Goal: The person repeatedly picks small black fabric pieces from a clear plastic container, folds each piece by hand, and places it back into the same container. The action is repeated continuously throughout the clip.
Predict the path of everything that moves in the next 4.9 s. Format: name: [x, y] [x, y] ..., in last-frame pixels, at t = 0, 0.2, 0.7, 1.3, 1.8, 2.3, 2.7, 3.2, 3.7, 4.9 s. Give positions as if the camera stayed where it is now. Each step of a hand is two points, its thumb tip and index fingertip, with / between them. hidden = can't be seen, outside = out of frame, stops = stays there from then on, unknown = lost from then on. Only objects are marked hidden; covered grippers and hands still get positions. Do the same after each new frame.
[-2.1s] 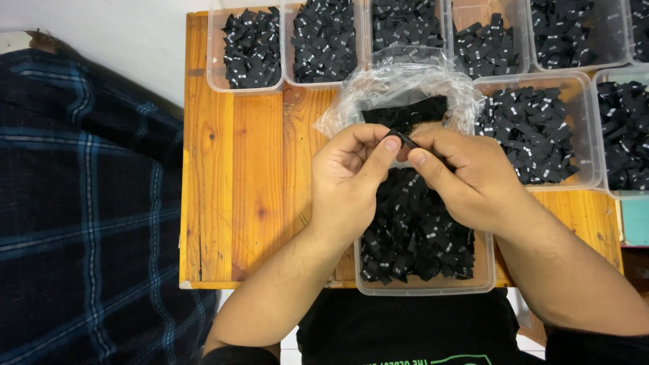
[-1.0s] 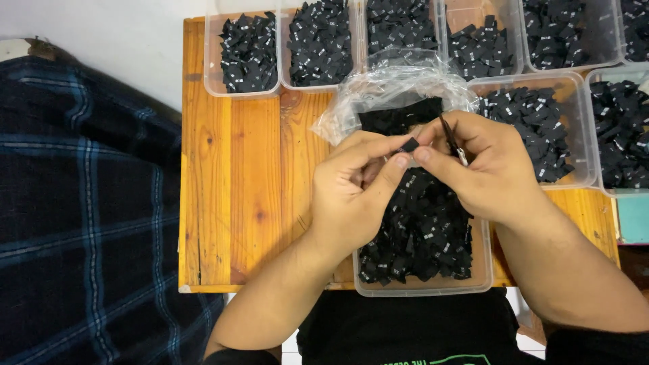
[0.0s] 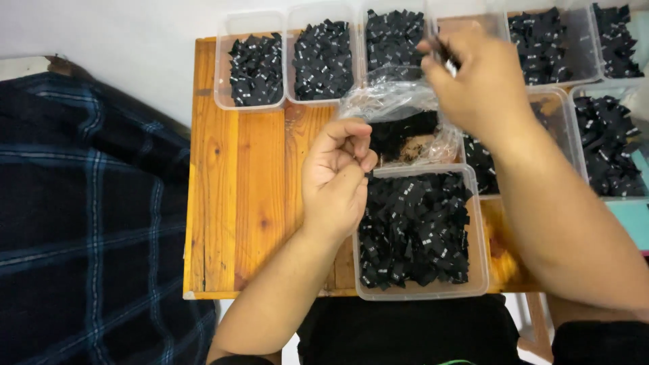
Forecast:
black thread snips: [444, 57] [431, 130] [406, 169] [446, 154] [454, 143] [450, 149] [451, 147] [449, 150] [452, 144] [427, 167]
small black fabric label: [369, 175] [369, 175] [367, 180] [404, 160] [402, 154] [402, 159] [409, 159] [406, 158] [406, 159] [394, 160]
left hand: [361, 171]/[365, 135] [363, 168]/[361, 131] [345, 184]/[349, 142] [398, 160]/[407, 153] [395, 159]/[389, 150] [407, 166]/[407, 147] [405, 166]/[405, 158] [404, 165]/[402, 157] [400, 162]/[400, 161] [389, 162]/[390, 160]
right hand: [428, 59]/[424, 46] [395, 140]/[384, 127] [379, 188]/[377, 179] [412, 166]/[418, 162] [421, 152]/[421, 154] [412, 161]/[418, 162] [417, 161]/[420, 163] [414, 162]/[417, 163] [418, 155]/[420, 160] [412, 174]/[406, 149]

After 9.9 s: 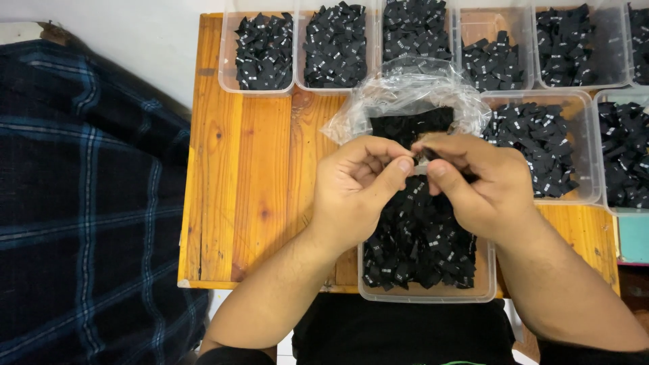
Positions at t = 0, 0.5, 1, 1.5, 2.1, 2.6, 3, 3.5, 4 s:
black thread snips: [448, 164] [448, 159] [466, 159] [467, 158] [469, 156] [444, 161] [439, 172] stops
small black fabric label: [415, 159] [398, 146] [418, 155] [423, 160] [420, 160] [397, 154] [398, 156] stops
left hand: [408, 163]/[407, 158] [400, 153]/[401, 141] [412, 162]/[417, 149] [421, 168]/[423, 157] [416, 167]/[419, 160] [395, 157]/[398, 161] [395, 159]/[400, 162] stops
right hand: [431, 163]/[420, 146] [439, 171]/[434, 146] [428, 166]/[433, 153] [433, 162]/[433, 162] [433, 159]/[434, 156] [446, 173]/[427, 155] [428, 181]/[424, 157] [424, 181]/[419, 159] [422, 182]/[417, 162]

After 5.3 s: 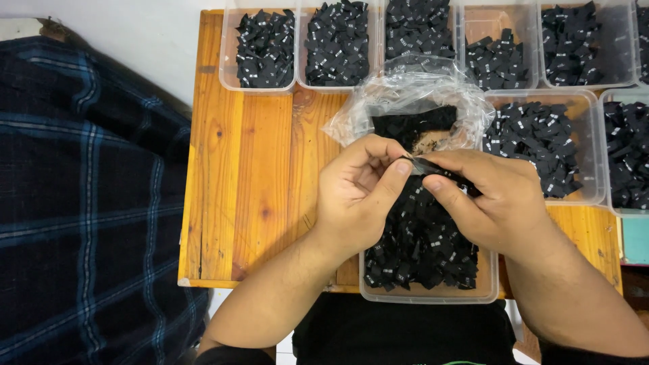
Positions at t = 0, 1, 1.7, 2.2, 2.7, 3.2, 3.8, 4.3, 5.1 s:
black thread snips: [445, 173] [461, 159] [467, 161] [472, 164] [476, 169] [477, 165] [478, 161] stops
small black fabric label: [407, 158] [406, 154] [417, 149] [426, 175] [425, 173] [425, 169] [423, 169] [428, 164] [429, 168]
left hand: [405, 162]/[406, 165] [404, 160]/[413, 149] [404, 159]/[407, 151] [415, 181]/[421, 190] [426, 184]/[423, 167] [421, 174]/[421, 165] [419, 172]/[418, 165] [419, 174]/[423, 168] [424, 173]/[427, 167]
right hand: [429, 179]/[425, 158] [442, 161]/[435, 137] [432, 164]/[430, 144] [440, 173]/[432, 165] [438, 173]/[437, 170] [440, 167]/[441, 172] [447, 167]/[440, 162] [443, 167]/[438, 161] [438, 168]/[440, 171]

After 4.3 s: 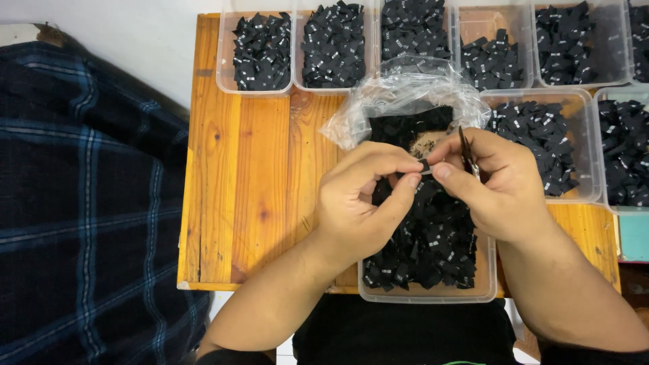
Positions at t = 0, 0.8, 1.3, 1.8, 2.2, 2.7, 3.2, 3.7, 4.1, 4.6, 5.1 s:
black thread snips: [469, 155] [468, 160] [462, 160] [443, 170] [442, 174] [438, 176] [435, 178] [435, 180] [447, 166] [436, 168] [434, 170]
small black fabric label: [424, 164] [425, 167] [415, 165] [407, 168] [410, 172] [411, 174] [413, 176] [412, 176] [411, 165] [403, 155] [405, 159]
left hand: [415, 174]/[418, 168] [419, 173]/[422, 167] [410, 169]/[412, 164] [404, 170]/[403, 173] [407, 173]/[408, 176] [407, 174]/[409, 179] [409, 177]/[411, 181] [410, 178]/[411, 184] [408, 170]/[408, 166] [403, 165]/[406, 152] [403, 166]/[404, 158]
right hand: [439, 166]/[434, 161] [434, 167]/[436, 170] [436, 171]/[426, 155] [426, 180]/[412, 160] [425, 184]/[414, 164] [421, 186]/[412, 163] [419, 189]/[410, 164] [421, 191]/[415, 175] [433, 172]/[428, 168] [427, 175]/[416, 166] [422, 176]/[413, 165]

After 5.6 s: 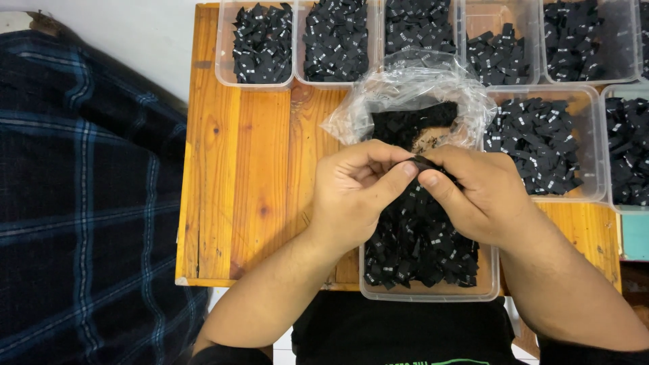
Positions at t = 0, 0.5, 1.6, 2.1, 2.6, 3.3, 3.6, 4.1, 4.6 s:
black thread snips: [437, 169] [439, 171] [435, 165] [436, 159] [435, 150] [436, 156] [436, 155] [440, 134] [449, 140]
small black fabric label: [415, 160] [416, 161] [412, 155] [412, 146] [412, 142] [416, 147] [416, 146] [414, 142] [400, 135]
left hand: [412, 167]/[411, 160] [415, 168]/[415, 161] [410, 162]/[409, 157] [411, 147]/[411, 142] [416, 144]/[415, 140] [419, 148]/[419, 143] [418, 146]/[418, 141] [413, 145]/[413, 138] [397, 145]/[401, 130]
right hand: [426, 175]/[420, 168] [427, 176]/[417, 168] [426, 168]/[428, 176] [424, 154]/[415, 169] [433, 148]/[420, 175] [428, 154]/[416, 172] [425, 152]/[416, 173] [444, 133]/[426, 170] [435, 141]/[447, 133]

